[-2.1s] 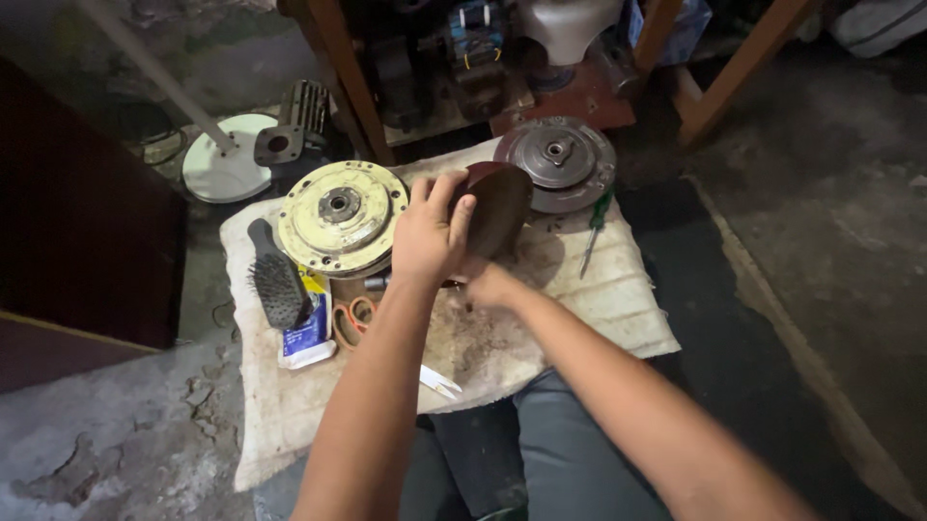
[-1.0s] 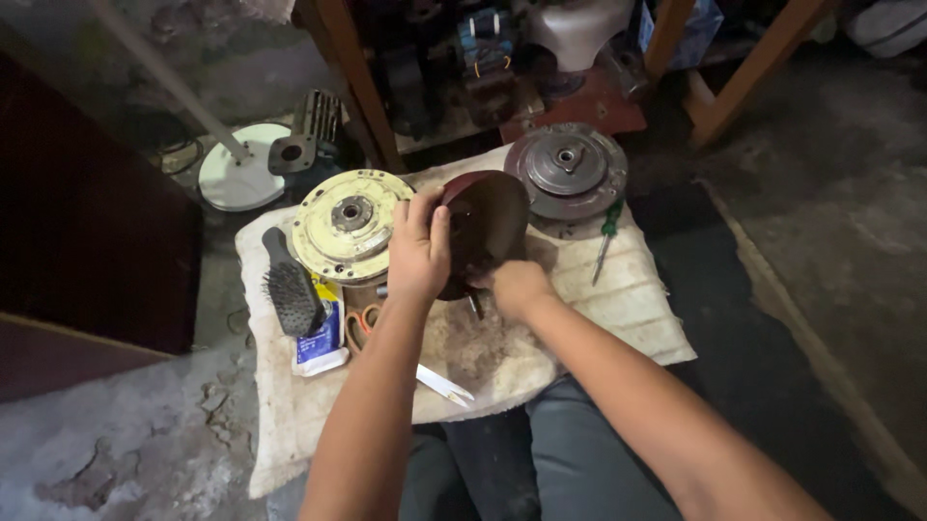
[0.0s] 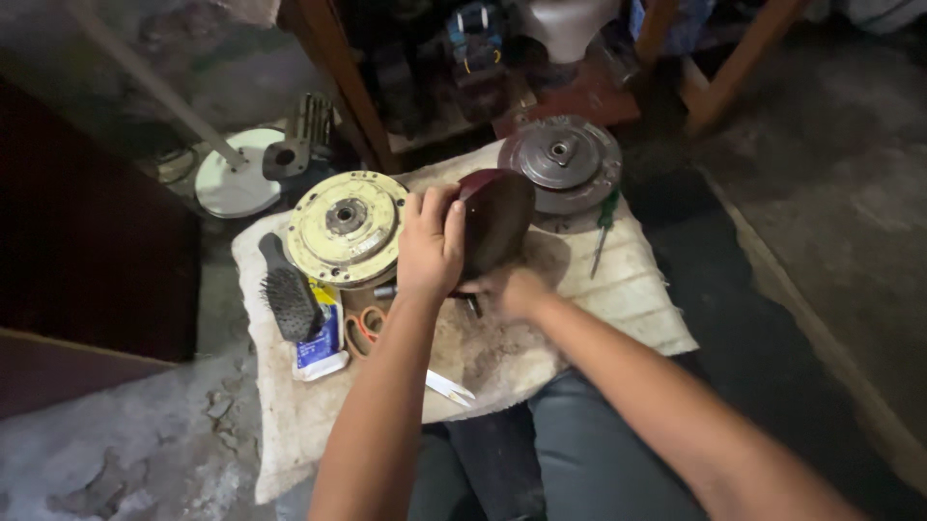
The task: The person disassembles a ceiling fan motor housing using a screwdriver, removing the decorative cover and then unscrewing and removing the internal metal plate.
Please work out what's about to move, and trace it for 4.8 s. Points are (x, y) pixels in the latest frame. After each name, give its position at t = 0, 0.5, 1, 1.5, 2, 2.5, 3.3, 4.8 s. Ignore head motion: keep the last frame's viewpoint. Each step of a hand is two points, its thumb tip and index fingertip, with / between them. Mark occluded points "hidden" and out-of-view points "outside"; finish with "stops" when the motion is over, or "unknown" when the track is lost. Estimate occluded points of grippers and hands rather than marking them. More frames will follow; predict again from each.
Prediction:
left hand: (458, 203)/(456, 187) (470, 204)/(466, 188) (447, 221)/(455, 173) (458, 208)/(486, 157) (467, 209)/(454, 175) (471, 214)/(459, 184) (482, 209)/(455, 172) (451, 204)/(447, 178)
right hand: (482, 293)/(458, 286) (458, 294)/(446, 277) (495, 260)/(487, 251) (507, 272)/(504, 247) (440, 290)/(431, 275) (474, 301)/(470, 293) (444, 297)/(422, 275) (494, 279)/(488, 265)

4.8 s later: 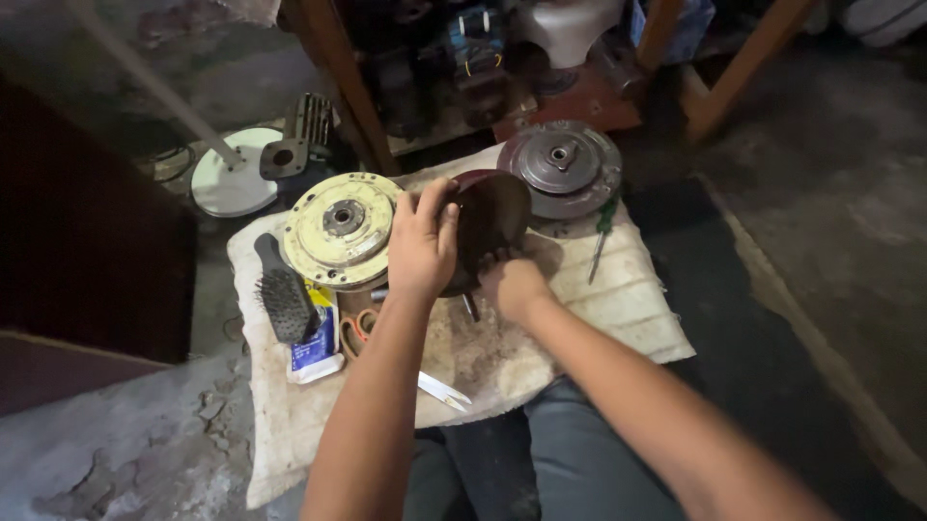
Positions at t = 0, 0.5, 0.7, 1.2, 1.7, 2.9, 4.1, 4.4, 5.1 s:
maroon bowl-shaped metal fan cover: (482, 230) (480, 232) (478, 231) (473, 209) (471, 237) (478, 235) (482, 229) (482, 237) (480, 238)
small dark piece of sandpaper: (497, 258) (494, 259) (492, 260) (488, 240) (491, 268) hidden hidden hidden hidden
left hand: (454, 206)/(450, 180) (463, 216)/(449, 180) (457, 215)/(444, 180) (454, 209)/(440, 160) (472, 195)/(457, 183) (490, 196)/(471, 172) (491, 194)/(474, 173) stops
right hand: (494, 281)/(488, 267) (494, 290)/(486, 268) (491, 285)/(483, 268) (491, 260)/(486, 249) (502, 295)/(487, 275) (505, 291)/(492, 275) (448, 298)/(427, 276) (490, 319)/(469, 301) (507, 281)/(505, 268)

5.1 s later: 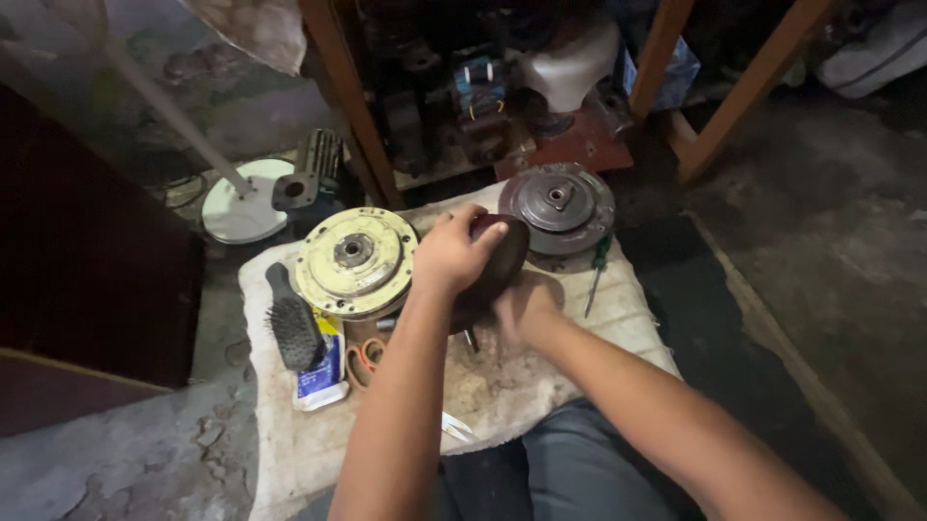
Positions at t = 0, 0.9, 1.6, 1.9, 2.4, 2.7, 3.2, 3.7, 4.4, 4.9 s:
maroon bowl-shaped metal fan cover: (484, 272) (472, 264) (472, 274) (472, 284) (487, 295) (489, 290) (498, 291) (490, 293) stops
small dark piece of sandpaper: hidden hidden (486, 300) (522, 271) (509, 271) (505, 263) (510, 278) (515, 294) (472, 306) (483, 290)
left hand: (500, 229)/(479, 214) (470, 212)/(454, 206) (457, 231)/(444, 218) (426, 246)/(422, 245) (437, 291)/(430, 274) (482, 295)/(442, 252) (514, 355)/(451, 301) (501, 362)/(445, 297) (505, 361)/(468, 319) (505, 367)/(453, 319)
right hand: (508, 312)/(507, 299) (448, 316)/(438, 306) (478, 307)/(482, 300) (507, 269)/(511, 263) (515, 297)/(499, 273) (516, 295)/(497, 272) (518, 316)/(512, 306) (497, 338)/(509, 295) (480, 324)/(461, 297) (475, 310)/(477, 273)

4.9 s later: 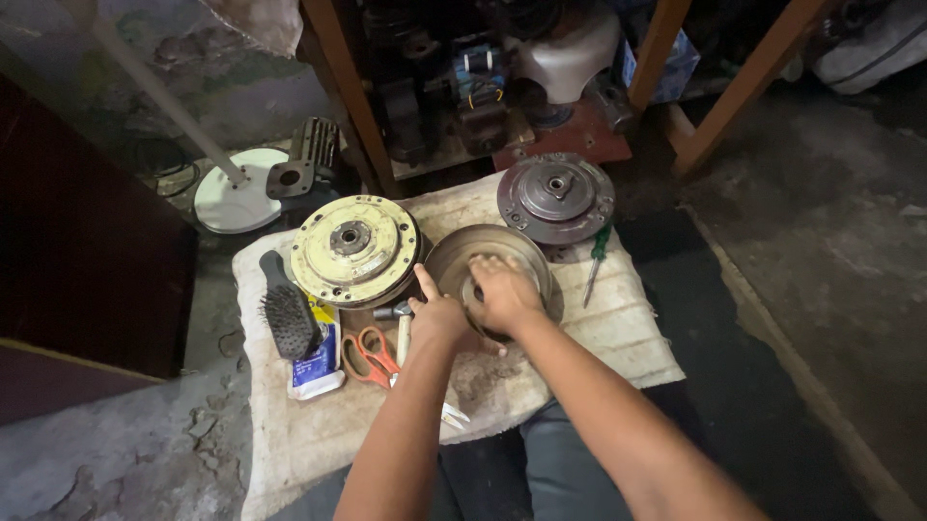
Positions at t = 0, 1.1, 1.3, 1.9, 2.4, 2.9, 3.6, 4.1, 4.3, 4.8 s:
small dark piece of sandpaper: (479, 281) (458, 288) (465, 282) (489, 263) (484, 260) (487, 267) (493, 277) (496, 270) (496, 270) (496, 279)
left hand: (501, 357)/(449, 309) (492, 360)/(463, 297) (490, 358)/(456, 294) (492, 360)/(452, 289) (493, 359)/(441, 292) (495, 355)/(448, 291) (500, 347)/(450, 296) (497, 351)/(455, 255) (491, 354)/(459, 265) (500, 352)/(460, 278)
right hand: (471, 301)/(473, 263) (465, 310)/(452, 272) (464, 298)/(462, 264) (464, 294)/(476, 255) (477, 297)/(472, 247) (469, 304)/(466, 256) (500, 311)/(486, 271) (500, 315)/(485, 256) (498, 313)/(493, 254) (491, 302)/(487, 272)

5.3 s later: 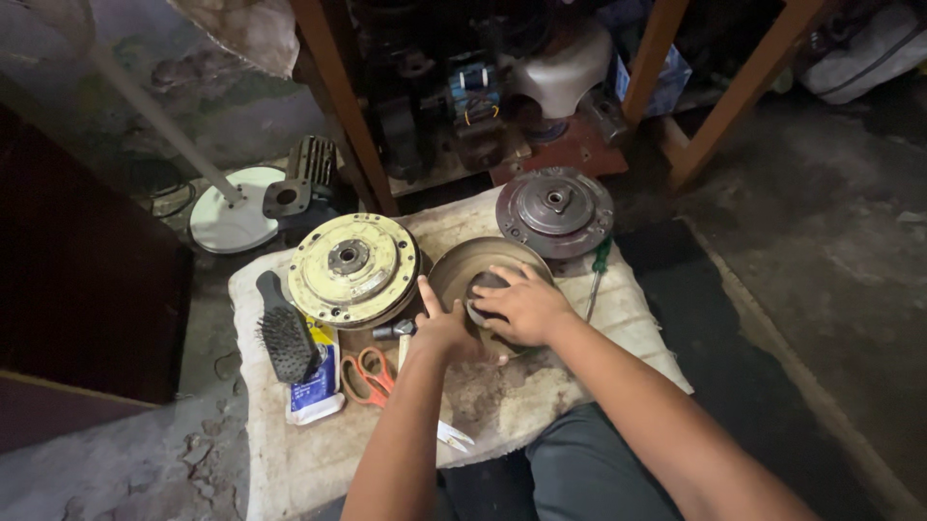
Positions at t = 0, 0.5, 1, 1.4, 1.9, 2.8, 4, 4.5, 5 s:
small dark piece of sandpaper: (490, 288) (488, 297) (505, 301) (499, 287) (491, 291) (496, 289) (490, 288) stops
right hand: (488, 327)/(476, 301) (496, 325)/(480, 289) (503, 312)/(506, 301) (505, 308)/(491, 288) (509, 316)/(475, 282) (510, 320)/(481, 270) (512, 327)/(465, 282) (513, 326)/(464, 282) (513, 326)/(478, 281)

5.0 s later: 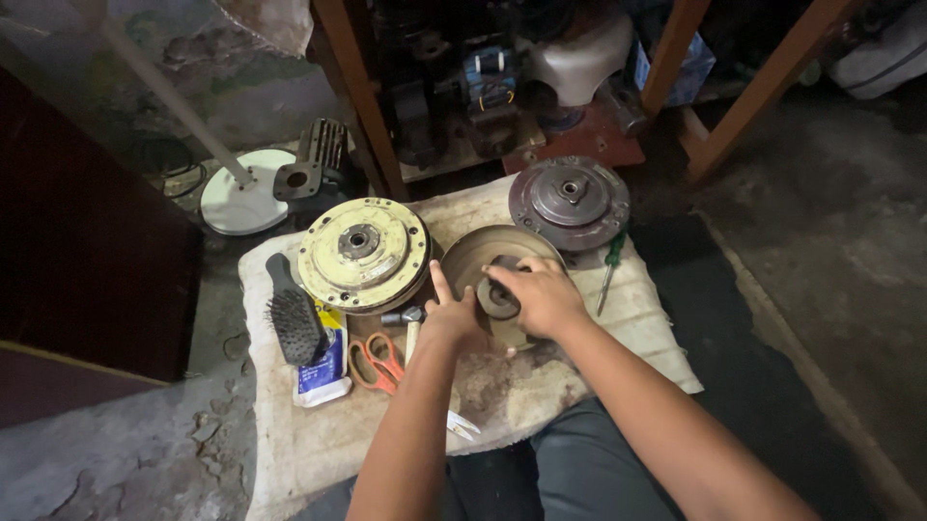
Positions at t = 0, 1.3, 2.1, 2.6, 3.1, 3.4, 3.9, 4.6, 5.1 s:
maroon bowl-shaped metal fan cover: (503, 285) (500, 285) (499, 284) (501, 284) (500, 284) (501, 287) (500, 283) (504, 284) (479, 276)
small dark piece of sandpaper: (504, 272) (508, 269) (496, 280) (491, 273) (502, 250) (482, 288) (479, 277) (473, 277) (492, 265)
left hand: (510, 359)/(463, 288) (511, 357)/(464, 285) (511, 355)/(462, 288) (511, 357)/(461, 282) (508, 362)/(456, 267) (509, 356)/(460, 266) (508, 361)/(459, 267) (451, 284)/(443, 255) (433, 252)/(434, 218)
right hand: (524, 318)/(490, 270) (516, 306)/(493, 276) (503, 303)/(493, 268) (508, 307)/(483, 275) (487, 306)/(499, 256) (486, 323)/(480, 273) (488, 322)/(475, 277) (493, 313)/(468, 284) (507, 292)/(489, 262)

